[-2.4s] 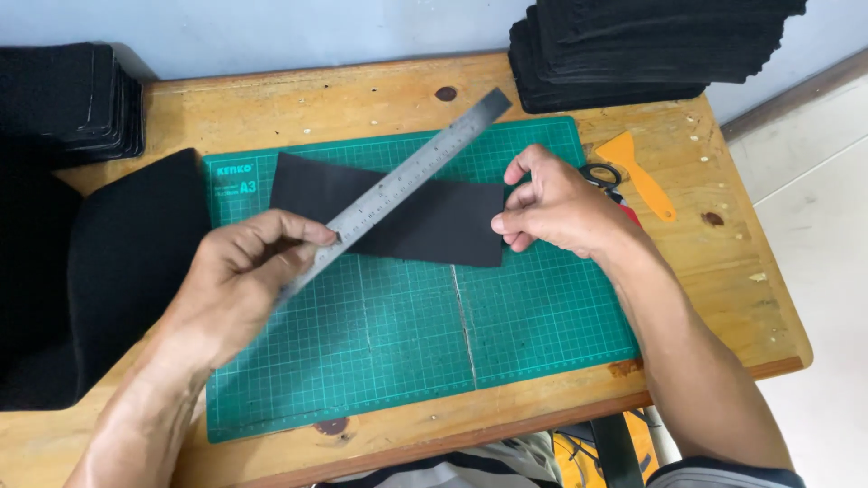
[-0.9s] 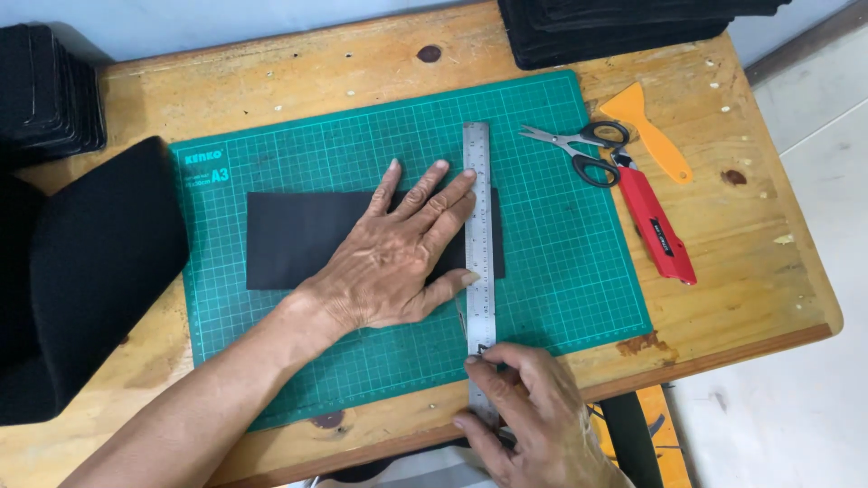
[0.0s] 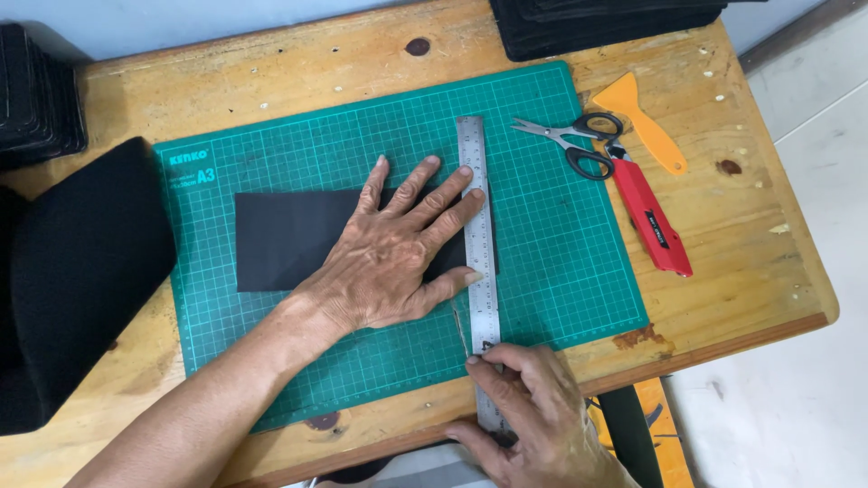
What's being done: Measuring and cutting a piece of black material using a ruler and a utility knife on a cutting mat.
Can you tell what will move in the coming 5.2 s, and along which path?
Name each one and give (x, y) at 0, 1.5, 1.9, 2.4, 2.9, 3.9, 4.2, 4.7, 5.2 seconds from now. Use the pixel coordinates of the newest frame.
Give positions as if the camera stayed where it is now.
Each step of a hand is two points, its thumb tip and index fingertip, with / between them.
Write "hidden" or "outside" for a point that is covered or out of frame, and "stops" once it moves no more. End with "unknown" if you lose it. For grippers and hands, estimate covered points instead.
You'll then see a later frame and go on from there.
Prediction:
steel ruler: (480, 271) (508, 261) (491, 259) (437, 251) (378, 219) (409, 166) (421, 175) (423, 180) (313, 189)
left hand: (475, 275)/(483, 194) (425, 203)/(411, 132) (447, 216)/(434, 215) (436, 242)/(439, 230) (369, 217)/(380, 220) (272, 177)/(302, 171) (275, 173)/(292, 162) (293, 254)/(255, 214) (315, 236)/(281, 228)
right hand: (443, 427)/(469, 362) (567, 376)/(557, 325) (535, 386)/(524, 347) (509, 278)/(513, 256) (487, 210)/(483, 150) (531, 158)/(518, 141) (530, 165)/(518, 154) (521, 188)/(512, 159) (433, 199)/(412, 172)

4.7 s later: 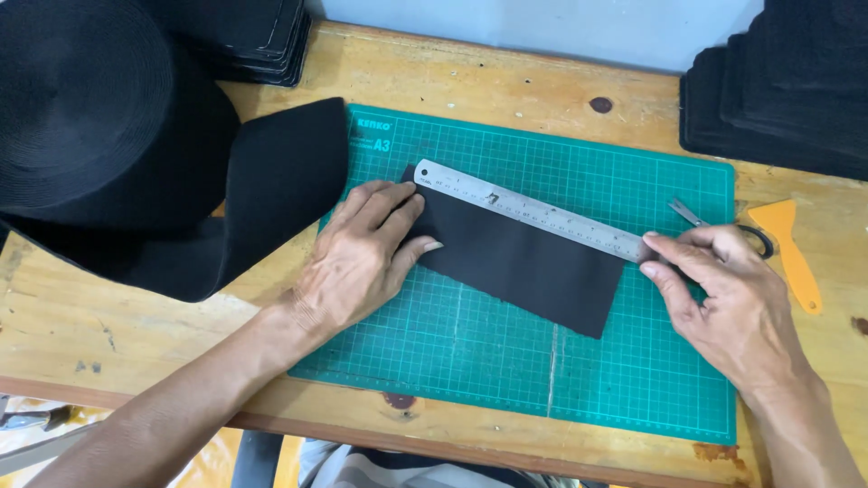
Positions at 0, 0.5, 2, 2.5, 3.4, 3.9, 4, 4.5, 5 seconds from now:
steel ruler: (556, 221) (467, 193) (493, 204) (506, 166) (500, 224) (507, 224) stops
rectangular piece of black material: (502, 253) (523, 264) (537, 274) stops
left hand: (435, 243)/(418, 197) (466, 236)/(443, 219) (460, 203)/(483, 192) (479, 165)/(488, 168) (499, 221)/(509, 223) (499, 239)/(513, 213) (499, 238)/(516, 215) (502, 238)/(514, 219) (485, 228)/(502, 213)
right hand: (651, 265)/(653, 236) (572, 244)/(566, 213) (644, 270)/(660, 237) (643, 269)/(666, 238) (643, 281)/(659, 235) (644, 280)/(664, 233) (650, 277)/(663, 234) (681, 263)/(669, 245) (672, 271)/(660, 251)

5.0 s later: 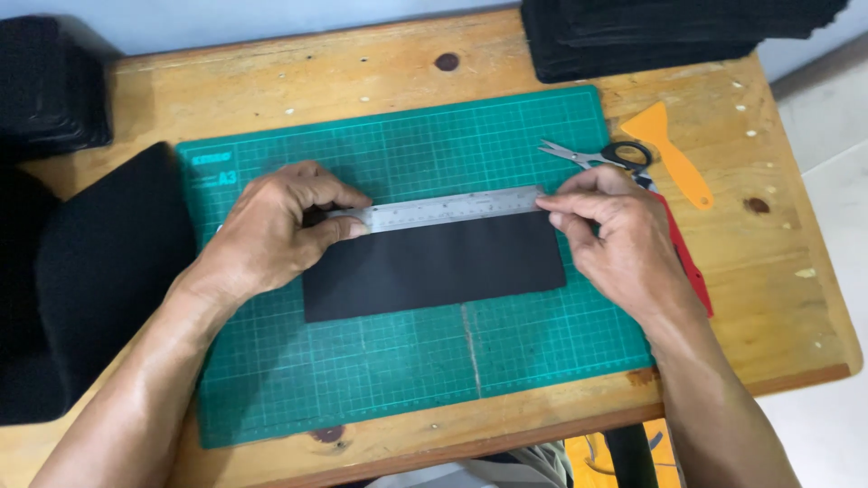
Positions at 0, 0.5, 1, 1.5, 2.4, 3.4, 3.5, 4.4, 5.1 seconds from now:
steel ruler: (380, 217) (386, 215) (391, 213) (391, 214) (388, 215) (386, 214) (387, 214) (384, 244) (392, 283)
left hand: (357, 230)/(371, 208) (284, 232)/(293, 198) (284, 239)/(299, 216) (281, 236)/(296, 219) (279, 238)/(296, 219) (279, 232)/(294, 219) (280, 232)/(297, 218) (268, 275)/(291, 266) (283, 317)/(300, 293)
right hand: (555, 212)/(538, 197) (546, 222)/(541, 194) (550, 222)/(544, 193) (546, 221)/(542, 190) (545, 223)/(537, 195) (547, 256)/(542, 204) (548, 255)/(544, 203) (542, 253)/(545, 192) (561, 245)/(557, 255)

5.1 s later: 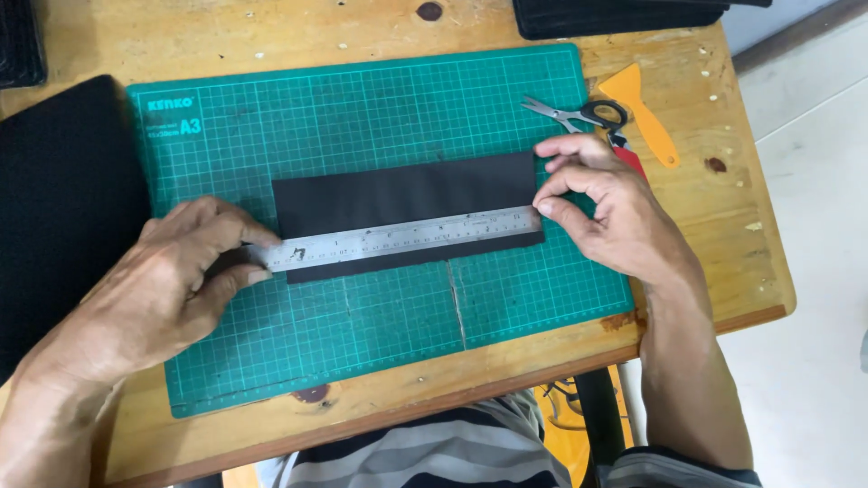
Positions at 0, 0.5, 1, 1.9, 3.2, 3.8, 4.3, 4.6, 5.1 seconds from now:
steel ruler: (374, 241) (377, 248) (378, 252) (385, 250) (376, 253) (373, 227) (366, 194) (359, 198) (356, 176)
rectangular piece of black material: (408, 217) (408, 217) (408, 217) (408, 217) (408, 217) (408, 217) (408, 217) (408, 217) (368, 208)
left hand: (257, 278)/(275, 254) (258, 285)/(278, 261) (261, 284)/(282, 262) (265, 285)/(275, 266) (258, 292)/(279, 269) (259, 269)/(274, 240) (251, 230)/(270, 194) (246, 230)/(259, 233) (295, 261)/(293, 209)
right hand: (542, 201)/(539, 211) (534, 225)/(541, 223) (535, 226)/(541, 222) (538, 221)/(541, 207) (532, 226)/(540, 219) (533, 192)/(539, 172) (533, 161)/(534, 160) (540, 175)/(528, 148) (495, 219)/(499, 184)

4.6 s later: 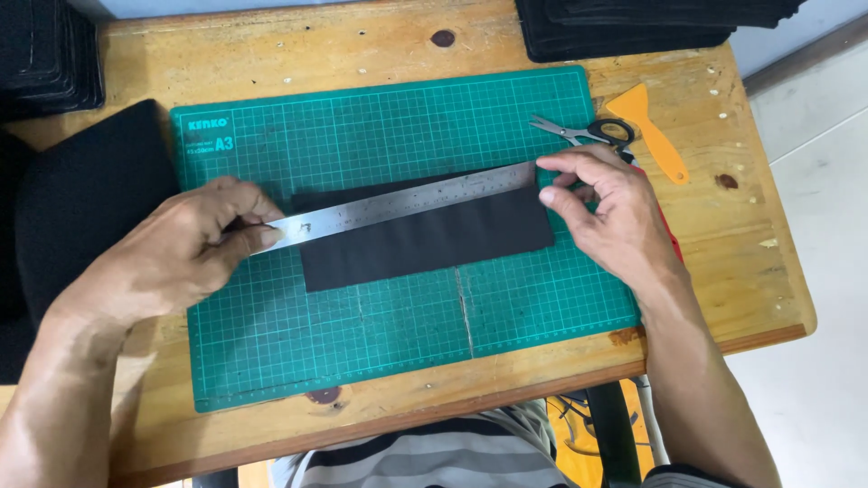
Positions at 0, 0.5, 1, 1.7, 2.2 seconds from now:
steel ruler: (373, 210) (370, 189) (459, 228) (479, 223) (491, 220)
rectangular piece of black material: (425, 226) (381, 220) stops
left hand: (268, 238)/(280, 241) (311, 267)/(311, 219) (440, 270)/(443, 216) (483, 263)/(471, 153) (490, 258)/(485, 153)
right hand: (546, 191)/(535, 165) (502, 232)/(506, 198) (512, 248)/(515, 213) (467, 370)/(490, 325) (481, 358)/(498, 324)

